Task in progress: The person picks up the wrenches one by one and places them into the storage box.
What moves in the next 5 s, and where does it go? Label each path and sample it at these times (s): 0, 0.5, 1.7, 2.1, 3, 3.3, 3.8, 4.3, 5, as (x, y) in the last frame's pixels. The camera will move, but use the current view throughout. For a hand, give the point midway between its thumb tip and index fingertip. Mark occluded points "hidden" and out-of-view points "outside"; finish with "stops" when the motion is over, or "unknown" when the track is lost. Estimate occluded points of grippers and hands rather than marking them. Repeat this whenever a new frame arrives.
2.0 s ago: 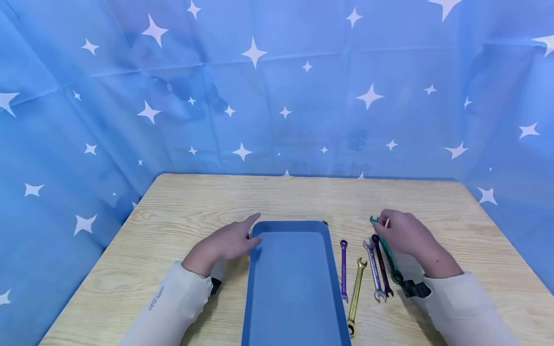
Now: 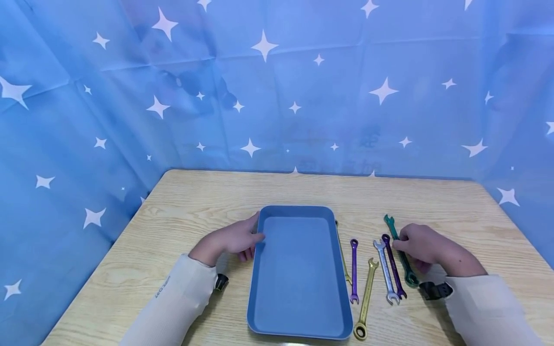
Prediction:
green combination wrench: (401, 251) (404, 251) (383, 231) (375, 232) (347, 243) (339, 247) (314, 247) (294, 250) (275, 257)
right hand: (406, 250) (408, 248) (392, 228) (383, 232) (354, 241) (342, 247) (317, 243) (297, 250) (280, 259)

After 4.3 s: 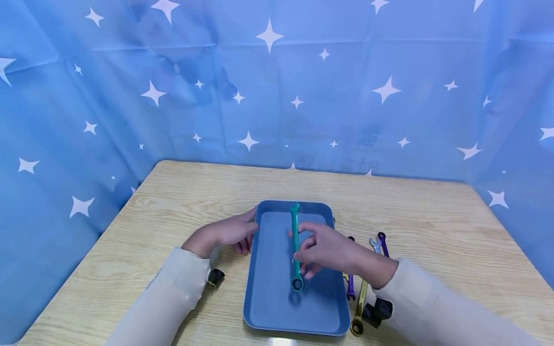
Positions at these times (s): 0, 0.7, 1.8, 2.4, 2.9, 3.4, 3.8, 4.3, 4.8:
green combination wrench: (296, 247) (276, 253) (267, 260) (266, 260) stops
right hand: (297, 247) (280, 255) (273, 244) (268, 246) (270, 242) (270, 243) (271, 243) (301, 229) (337, 218)

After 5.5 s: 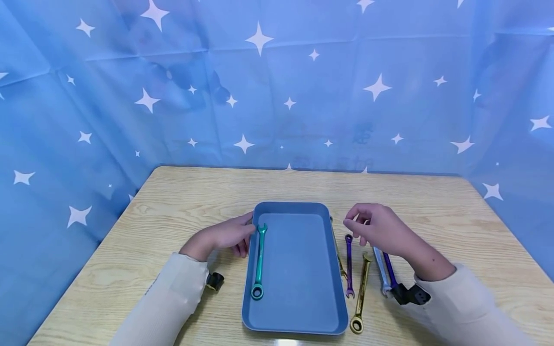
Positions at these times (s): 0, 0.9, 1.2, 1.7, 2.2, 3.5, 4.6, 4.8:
dark purple combination wrench: (389, 265) (389, 265) (389, 265) (395, 255) (394, 256) (396, 258) (395, 247) (390, 235)
right hand: (353, 225) (387, 239) (392, 246) (393, 253) (393, 252) (392, 251) (395, 237) (394, 228)

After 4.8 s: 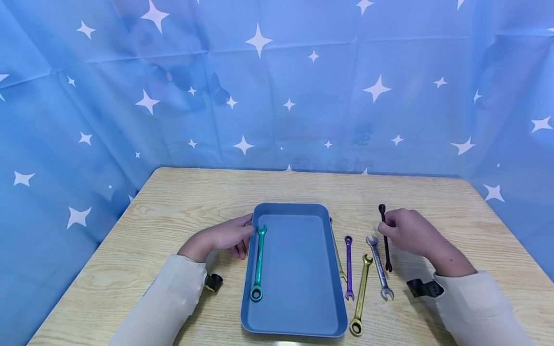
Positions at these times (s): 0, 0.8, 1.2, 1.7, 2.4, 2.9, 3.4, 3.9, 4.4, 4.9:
dark purple combination wrench: (385, 237) (377, 221) (374, 218) (364, 223) (353, 225) (342, 233) (336, 242) (328, 252) (319, 259) (310, 266)
right hand: (394, 230) (390, 217) (387, 215) (376, 222) (365, 227) (352, 234) (344, 239) (337, 249) (329, 258) (320, 265)

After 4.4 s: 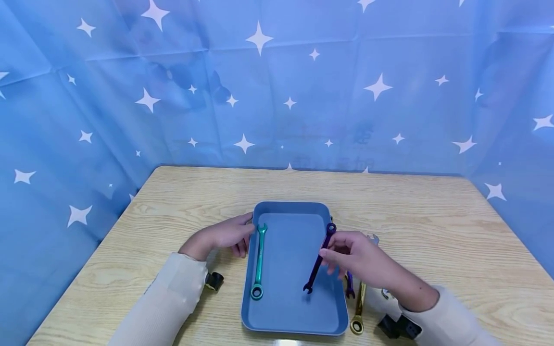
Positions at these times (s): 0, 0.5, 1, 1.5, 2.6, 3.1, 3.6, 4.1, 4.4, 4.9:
dark purple combination wrench: (320, 258) (311, 264) (303, 263) (289, 252) (274, 257) (274, 257) (277, 262) (275, 263) (269, 263) (268, 263)
right hand: (329, 257) (320, 263) (312, 262) (297, 249) (281, 255) (281, 255) (284, 259) (282, 261) (276, 262) (275, 262)

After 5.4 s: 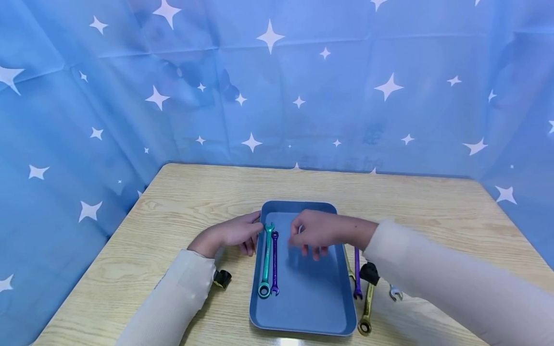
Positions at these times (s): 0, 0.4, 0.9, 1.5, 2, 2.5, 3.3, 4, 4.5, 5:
silver open-ended wrench: (395, 291) (395, 291) (395, 291) (395, 291) (395, 291) (399, 271) (403, 273) (405, 275) (408, 277) (410, 276)
right hand: (300, 245) (327, 226) (360, 225) (391, 249) (396, 258) stops

